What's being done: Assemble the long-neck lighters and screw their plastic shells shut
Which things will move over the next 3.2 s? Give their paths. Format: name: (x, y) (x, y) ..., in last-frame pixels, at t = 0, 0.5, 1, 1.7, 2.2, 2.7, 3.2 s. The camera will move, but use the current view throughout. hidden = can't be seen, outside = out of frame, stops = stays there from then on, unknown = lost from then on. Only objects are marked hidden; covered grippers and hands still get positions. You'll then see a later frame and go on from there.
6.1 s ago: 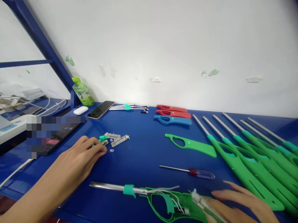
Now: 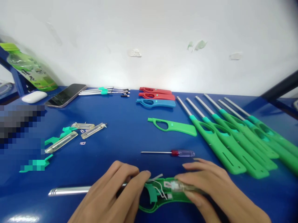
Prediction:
open green lighter shell with metal neck: (153, 193) (160, 195) (158, 193) (159, 194) (158, 196) (161, 198) (160, 195)

